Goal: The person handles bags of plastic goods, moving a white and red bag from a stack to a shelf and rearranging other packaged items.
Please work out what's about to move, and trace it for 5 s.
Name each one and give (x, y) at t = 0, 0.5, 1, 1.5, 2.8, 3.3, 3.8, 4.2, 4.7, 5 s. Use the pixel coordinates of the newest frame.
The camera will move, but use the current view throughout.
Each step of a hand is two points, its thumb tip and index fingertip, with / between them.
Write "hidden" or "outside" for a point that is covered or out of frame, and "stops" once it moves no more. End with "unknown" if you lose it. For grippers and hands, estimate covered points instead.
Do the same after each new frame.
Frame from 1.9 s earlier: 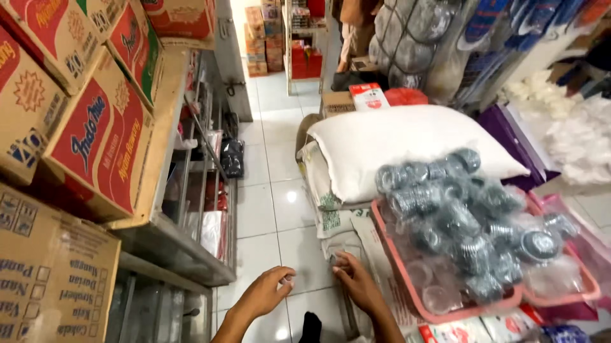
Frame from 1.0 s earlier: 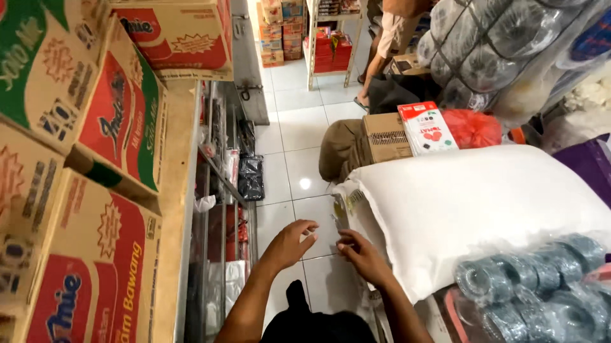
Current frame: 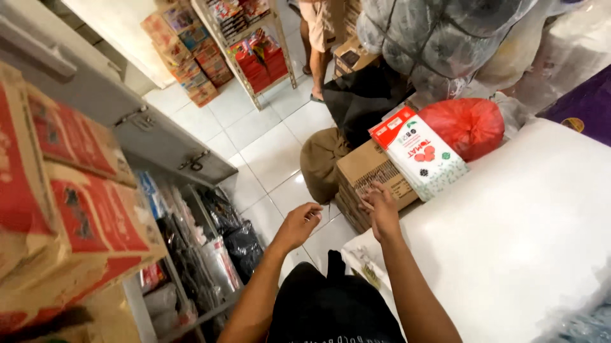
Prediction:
white and red TOMAT plastic bag pack: (418, 152) (418, 152) (397, 154) (389, 151) outside outside outside outside outside outside
left hand: (321, 215)/(321, 209) (366, 151)/(368, 144) (367, 148)/(368, 121) (372, 148)/(379, 138) outside outside outside outside outside outside
right hand: (372, 193)/(374, 182) (387, 182)/(392, 179) (376, 175)/(380, 177) (376, 181)/(362, 177) outside outside outside outside outside outside

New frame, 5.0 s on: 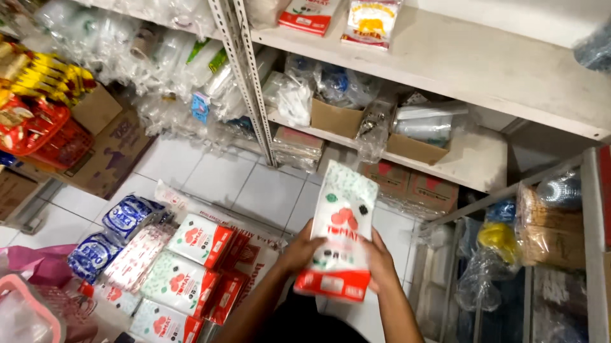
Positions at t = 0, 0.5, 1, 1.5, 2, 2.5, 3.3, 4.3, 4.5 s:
white and red TOMAT plastic bag pack: (342, 232) (319, 160) (307, 39) (303, 8) outside outside outside hidden hidden
left hand: (321, 242)/(321, 221) (304, 163)/(300, 143) (293, 53)/(283, 30) (264, 20)/(279, 24) (276, 13)/(282, 14) (272, 2)/(280, 2) (263, 45)/(259, 34) (271, 181)/(260, 181) (271, 193)/(259, 194)
right hand: (361, 240)/(361, 224) (337, 162)/(342, 151) (326, 46)/(328, 35) (313, 33)/(309, 36) (313, 7)/(315, 7) (315, 5)/(316, 2) (287, 49)/(286, 50) (257, 157)/(249, 162) (257, 179)/(248, 184)

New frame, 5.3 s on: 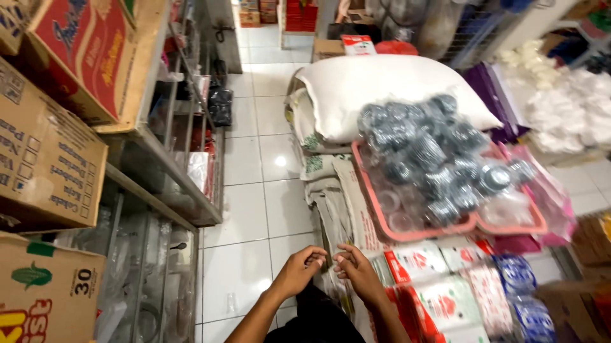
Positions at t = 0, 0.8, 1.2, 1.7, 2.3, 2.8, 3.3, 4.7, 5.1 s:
white and red TOMAT plastic bag pack: (359, 46) (359, 46) (359, 46) (359, 46) (359, 46) (359, 46) (347, 60) (276, 65) (216, 98)
left hand: (321, 261)/(324, 256) (245, 107)/(250, 105) (244, 64)/(247, 64) outside outside outside (327, 10)/(331, 3) outside outside/(225, 11)
right hand: (341, 259)/(338, 248) (267, 95)/(263, 94) (265, 58)/(263, 61) (286, 0)/(285, 2) outside/(306, 4) (329, 10)/(330, 14) (332, 22)/(345, 26) (274, 10)/(286, 14) (210, 46)/(224, 56)

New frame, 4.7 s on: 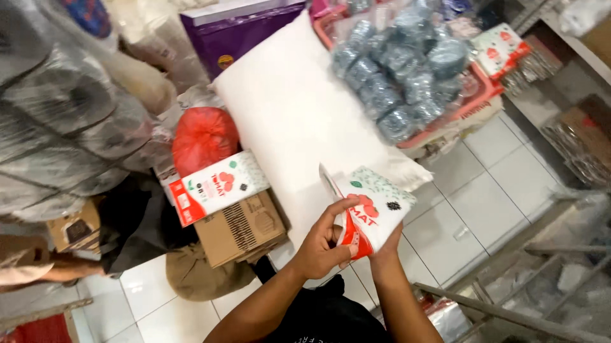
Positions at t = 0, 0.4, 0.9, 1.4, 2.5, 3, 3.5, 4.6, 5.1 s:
white and red TOMAT plastic bag pack: (370, 210) (473, 258) (508, 236) (551, 191) (571, 114) (580, 99) (605, 58) outside outside
left hand: (352, 249)/(355, 201) (458, 294)/(478, 260) (511, 234)/(526, 234) (559, 190)/(579, 195) outside (600, 30)/(600, 37) outside outside outside
right hand: (394, 204)/(369, 192) (515, 258)/(496, 241) (552, 220)/(529, 205) (575, 180)/(552, 167) outside/(604, 87) outside outside outside outside

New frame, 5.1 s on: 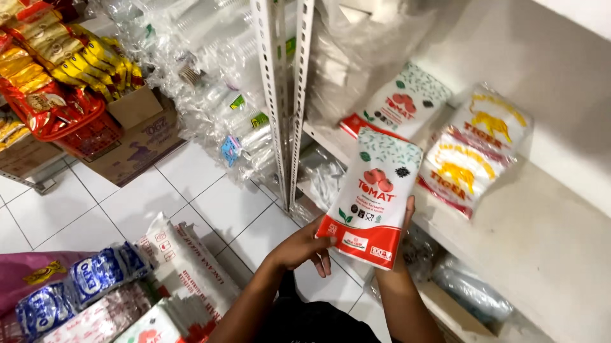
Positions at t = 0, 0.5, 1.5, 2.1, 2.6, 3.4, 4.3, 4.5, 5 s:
white and red TOMAT plastic bag pack: (373, 196) (371, 135) (404, 99) (395, 106) (395, 106) hidden hidden hidden hidden
left hand: (333, 240)/(338, 220) (328, 149)/(332, 142) (354, 146)/(364, 121) (379, 259)/(389, 256) outside outside outside outside outside
right hand: (412, 199)/(382, 180) (368, 174)/(363, 162) (380, 161)/(404, 148) (404, 258)/(414, 246) outside outside outside outside outside

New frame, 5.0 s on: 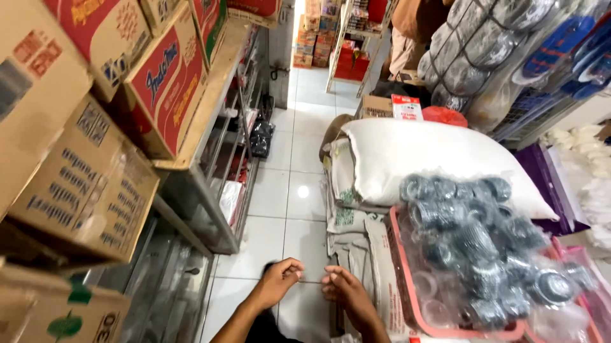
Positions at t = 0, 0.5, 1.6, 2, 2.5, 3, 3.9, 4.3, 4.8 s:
left hand: (300, 271)/(302, 268) (302, 174)/(304, 174) (331, 66)/(332, 69) (363, 75)/(364, 77) (376, 71)/(377, 75) (389, 78)/(391, 79) (392, 80)/(388, 80) (403, 71)/(406, 72) (408, 53)/(408, 56)
right hand: (333, 271)/(326, 267) (314, 178)/(309, 177) (356, 63)/(352, 65) (386, 84)/(382, 86) (387, 88)/(400, 93) (384, 97)/(397, 102) (392, 95)/(395, 100) (392, 97)/(396, 103) (397, 104)/(402, 105)

